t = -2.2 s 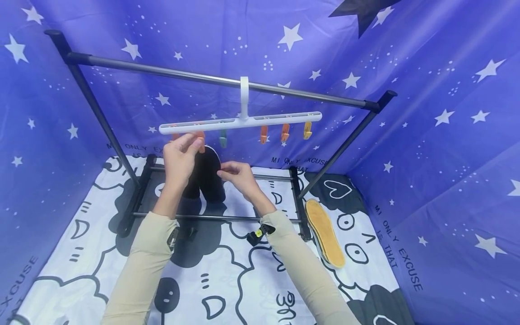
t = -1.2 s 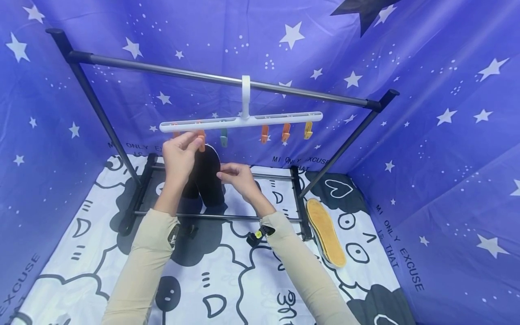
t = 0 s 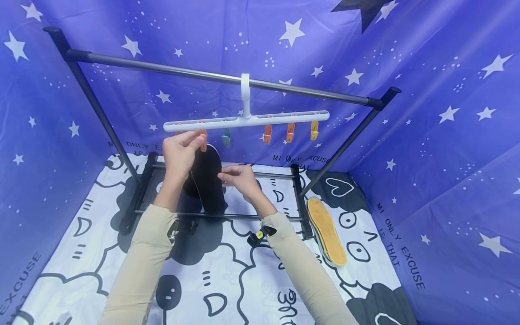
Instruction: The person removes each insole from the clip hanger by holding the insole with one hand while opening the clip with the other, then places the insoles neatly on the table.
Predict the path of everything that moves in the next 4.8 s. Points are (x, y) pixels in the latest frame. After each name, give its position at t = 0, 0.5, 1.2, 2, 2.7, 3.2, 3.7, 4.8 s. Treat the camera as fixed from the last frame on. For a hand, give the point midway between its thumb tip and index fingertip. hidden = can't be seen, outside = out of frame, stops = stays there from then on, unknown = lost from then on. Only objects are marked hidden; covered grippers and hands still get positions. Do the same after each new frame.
black insole: (209, 180) (209, 181) (210, 181) (212, 181) (213, 183) (214, 183) (215, 183) (220, 186)
right hand: (225, 174) (226, 175) (226, 176) (228, 177) (229, 178) (230, 178) (232, 178) (237, 181)

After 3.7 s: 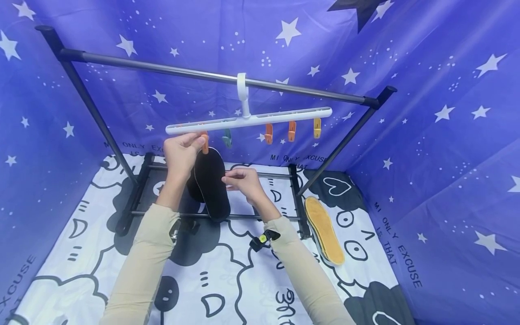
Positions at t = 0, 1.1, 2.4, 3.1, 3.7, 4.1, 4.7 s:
black insole: (212, 183) (217, 186) (242, 185) (267, 185) (288, 187) (301, 190) (313, 198)
right hand: (229, 178) (234, 181) (259, 181) (284, 183) (306, 186) (317, 189) (331, 195)

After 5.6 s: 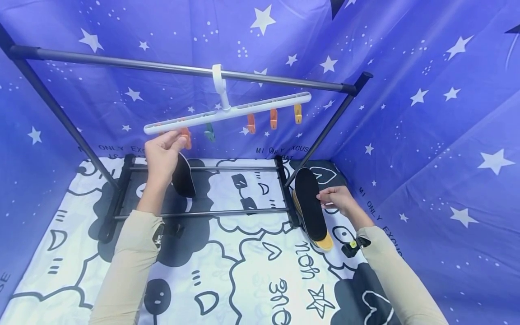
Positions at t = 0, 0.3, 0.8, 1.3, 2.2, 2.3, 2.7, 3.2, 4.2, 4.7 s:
black insole: (310, 203) (309, 208) (310, 212) (310, 216) stops
right hand: (324, 197) (323, 201) (324, 204) (322, 209) (320, 212) (321, 212) (321, 212) (322, 213) (323, 205) (308, 183)

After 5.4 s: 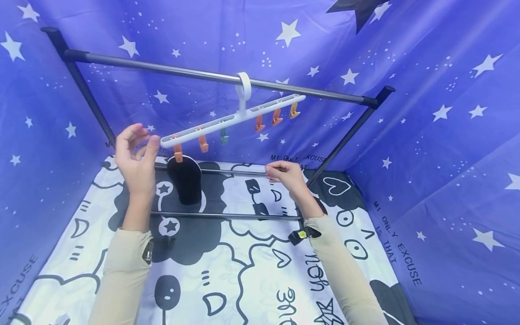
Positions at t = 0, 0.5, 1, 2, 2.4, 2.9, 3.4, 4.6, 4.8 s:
black insole: (186, 180) (186, 180) (186, 180) (194, 180) (197, 182) (197, 183) (197, 185) stops
white clip hanger with colored pegs: (241, 116) (241, 116) (238, 118) (246, 120) (248, 121) (249, 121) (252, 121) stops
left hand: (158, 130) (185, 152) (182, 143) (190, 142) stops
right hand: (273, 168) (237, 166) (217, 173) (210, 180) (211, 183) stops

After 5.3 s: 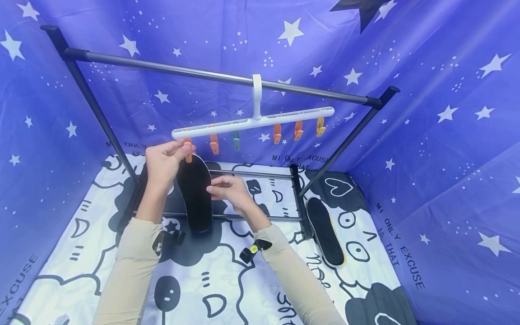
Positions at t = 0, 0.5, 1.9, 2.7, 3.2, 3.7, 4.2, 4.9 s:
black insole: (196, 192) (197, 193) (205, 195) (234, 190) (258, 186) (284, 183) (301, 183) (320, 195)
right hand: (214, 187) (214, 187) (223, 189) (252, 187) (276, 183) (302, 180) (320, 181) (336, 191)

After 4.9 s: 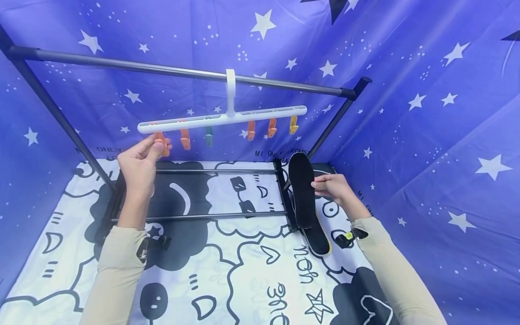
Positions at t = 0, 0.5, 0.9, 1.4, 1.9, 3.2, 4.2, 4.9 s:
black insole: (302, 189) (306, 200) (308, 207) (308, 214) (308, 217) (309, 222) stops
right hand: (317, 184) (322, 192) (323, 198) (322, 206) (322, 209) (321, 215) stops

